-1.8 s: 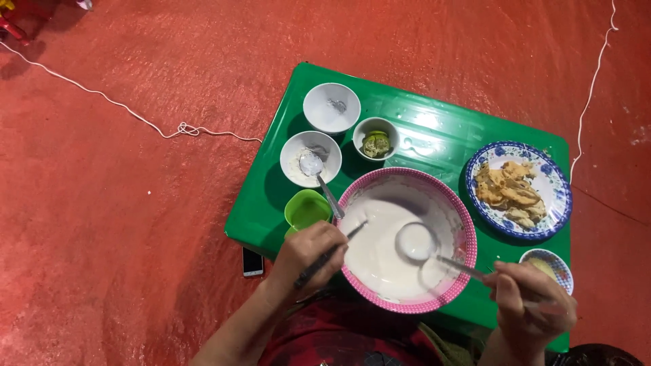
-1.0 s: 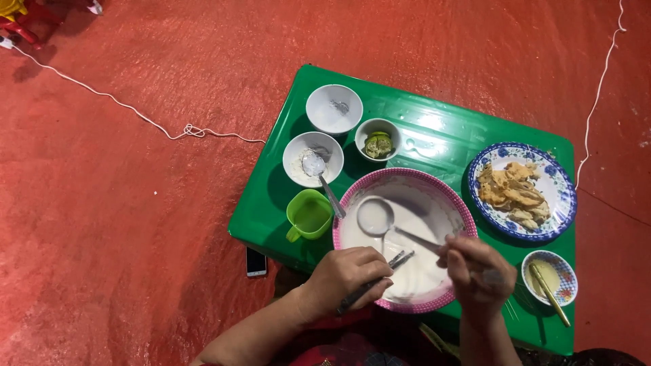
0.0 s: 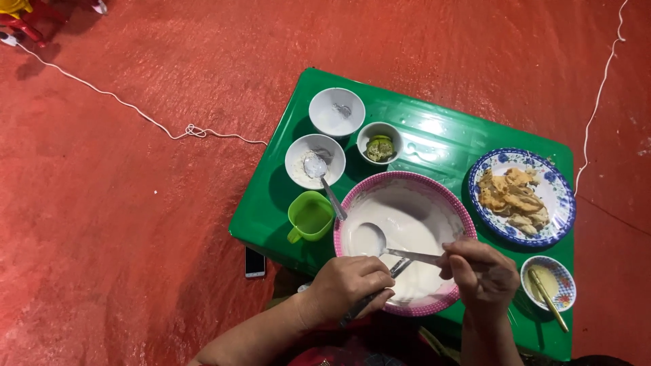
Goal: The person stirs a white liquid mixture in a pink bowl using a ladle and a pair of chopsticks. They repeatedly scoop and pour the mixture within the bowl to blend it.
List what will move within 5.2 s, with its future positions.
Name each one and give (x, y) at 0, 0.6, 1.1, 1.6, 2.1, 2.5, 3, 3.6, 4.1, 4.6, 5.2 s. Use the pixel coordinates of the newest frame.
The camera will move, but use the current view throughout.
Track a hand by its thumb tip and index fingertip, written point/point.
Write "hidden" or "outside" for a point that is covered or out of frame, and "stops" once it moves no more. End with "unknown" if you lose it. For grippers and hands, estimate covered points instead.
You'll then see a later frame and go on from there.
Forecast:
metal ladle: (421, 258) (472, 261) (457, 257) (457, 282) (441, 283) (441, 279) (428, 244) (437, 236) (441, 237) (429, 251) (463, 279)
pair of black chopsticks: (375, 291) (360, 270) (346, 251) (346, 253) (345, 250) (340, 248) (346, 269) (357, 275) (349, 272) (370, 287) (343, 253)
left hand: (394, 289)/(389, 285) (375, 265)/(371, 262) (357, 245)/(355, 241) (359, 248)/(357, 244) (357, 246)/(356, 241) (353, 242)/(352, 237) (362, 263)/(360, 262) (372, 270)/(370, 269) (368, 266)/(364, 265) (388, 286)/(385, 282) (357, 246)/(353, 244)
right hand: (452, 255)/(447, 247) (509, 257)/(504, 253) (494, 259)/(489, 254) (504, 281)/(493, 276) (482, 282)/(477, 273) (482, 280)/(476, 273) (463, 250)/(460, 244) (472, 237)/(470, 232) (481, 238)/(477, 233) (468, 249)/(461, 245) (509, 268)/(502, 260)

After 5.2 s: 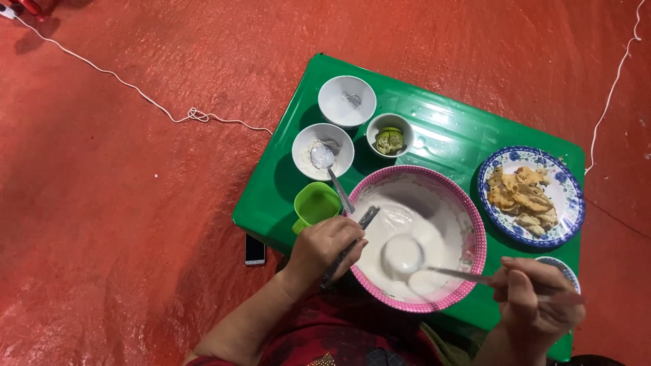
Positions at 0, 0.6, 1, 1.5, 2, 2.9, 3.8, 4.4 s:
metal ladle: (470, 277) (426, 251) (453, 254) (470, 249) (467, 250) (458, 245) (445, 230) (423, 257)
pair of black chopsticks: (350, 246) (377, 286) (371, 285) (363, 268) (352, 260) (360, 277) (361, 273) (351, 253)
left hand: (365, 239)/(360, 237) (396, 285)/(389, 281) (390, 285)/(384, 280) (380, 263)/(373, 261) (368, 252)/(361, 254) (381, 274)/(374, 271) (378, 271)/(375, 272) (368, 246)/(365, 241)
right hand: (518, 268)/(511, 260) (461, 254)/(454, 248) (484, 258)/(481, 256) (507, 248)/(505, 242) (513, 255)/(509, 247) (500, 252)/(498, 248) (463, 236)/(463, 227) (450, 265)/(449, 256)

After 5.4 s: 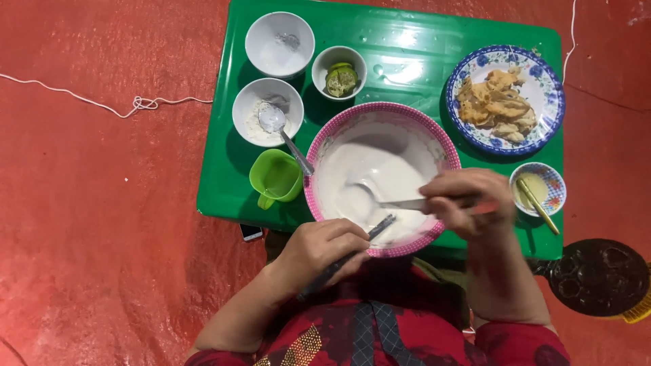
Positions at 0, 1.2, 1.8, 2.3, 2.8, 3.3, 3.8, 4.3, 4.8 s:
metal ladle: (411, 204) (392, 192) (480, 199) (494, 168) (539, 156) (491, 153) (460, 181) (422, 211) (446, 225)
pair of black chopsticks: (348, 255) (306, 212) (311, 212) (312, 211) (312, 211) (308, 211) (307, 211) (308, 211) (314, 206)
left hand: (367, 253)/(366, 251) (323, 202)/(321, 197) (326, 200)/(322, 197) (324, 199)/(321, 200) (323, 199)/(321, 201) (321, 202)/(319, 203) (320, 203)/(317, 203) (327, 198)/(321, 202) (331, 195)/(326, 197)
right hand: (431, 196)/(428, 200) (411, 200)/(412, 194) (602, 167)/(567, 168) outside/(620, 135) outside/(640, 128) (641, 129)/(591, 131) (592, 153)/(554, 151) (446, 215)/(440, 211) (486, 222)/(477, 216)

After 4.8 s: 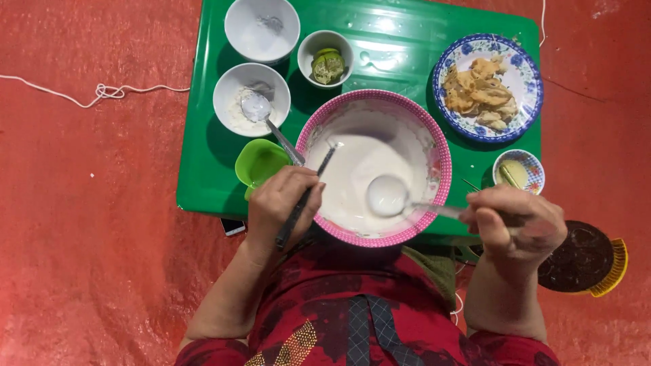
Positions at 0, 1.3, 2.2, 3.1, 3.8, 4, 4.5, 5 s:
metal ladle: (440, 210) (420, 159) (429, 160) (448, 182) (438, 183) (430, 189) (419, 155) (376, 183)
pair of black chopsticks: (306, 195) (294, 202) (326, 225) (299, 204) (331, 238) (315, 230) (298, 211) (288, 212)
left hand: (324, 184)/(318, 186) (309, 190)/(307, 191) (347, 217)/(337, 216) (313, 193)/(308, 192) (353, 235)/(348, 233) (337, 224)/(333, 221) (320, 204)/(316, 201) (302, 200)/(299, 196)
right hand: (480, 206)/(471, 200) (444, 158)/(441, 153) (458, 156)/(451, 160) (477, 169)/(471, 168) (483, 177)/(471, 170) (474, 189)/(464, 182) (442, 146)/(437, 143) (361, 213)/(359, 204)

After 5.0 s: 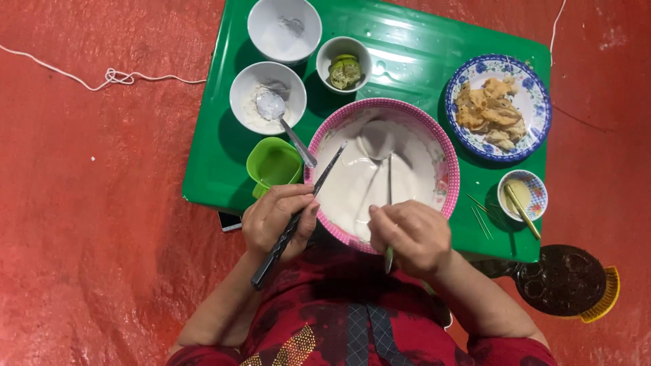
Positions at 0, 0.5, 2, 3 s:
metal ladle: (390, 193) (420, 241) (422, 252) (378, 191)
right hand: (371, 221)/(370, 213) (492, 311)/(441, 296) (440, 305)/(435, 275) (354, 217)/(347, 205)

